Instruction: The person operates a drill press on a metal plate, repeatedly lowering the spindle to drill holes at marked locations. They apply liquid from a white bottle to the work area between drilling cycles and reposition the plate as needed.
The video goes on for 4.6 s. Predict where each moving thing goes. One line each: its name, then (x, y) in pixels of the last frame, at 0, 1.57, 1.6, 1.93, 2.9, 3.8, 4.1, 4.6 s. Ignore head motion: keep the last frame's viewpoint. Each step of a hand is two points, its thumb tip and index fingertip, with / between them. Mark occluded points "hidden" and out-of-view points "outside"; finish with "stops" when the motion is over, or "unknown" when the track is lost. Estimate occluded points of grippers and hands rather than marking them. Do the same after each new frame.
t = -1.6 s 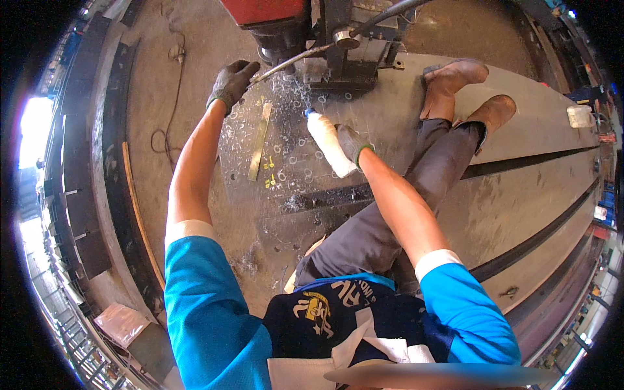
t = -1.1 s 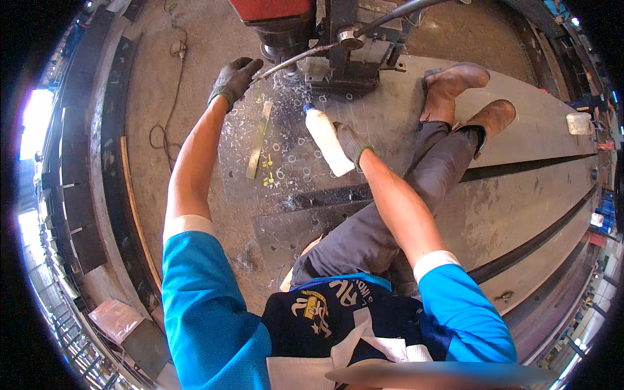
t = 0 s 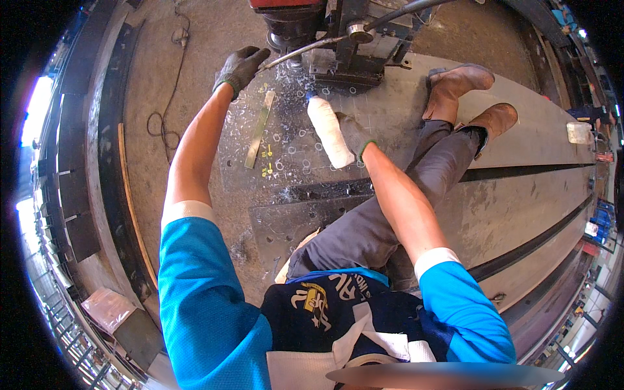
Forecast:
metal drill press feed lever: (306, 48) (306, 52) (306, 52) (307, 49) (295, 51) stops
left hand: (267, 52)/(261, 54) (268, 56)/(262, 57) (268, 56)/(262, 57) (269, 53)/(262, 55) (257, 80)/(248, 76) stops

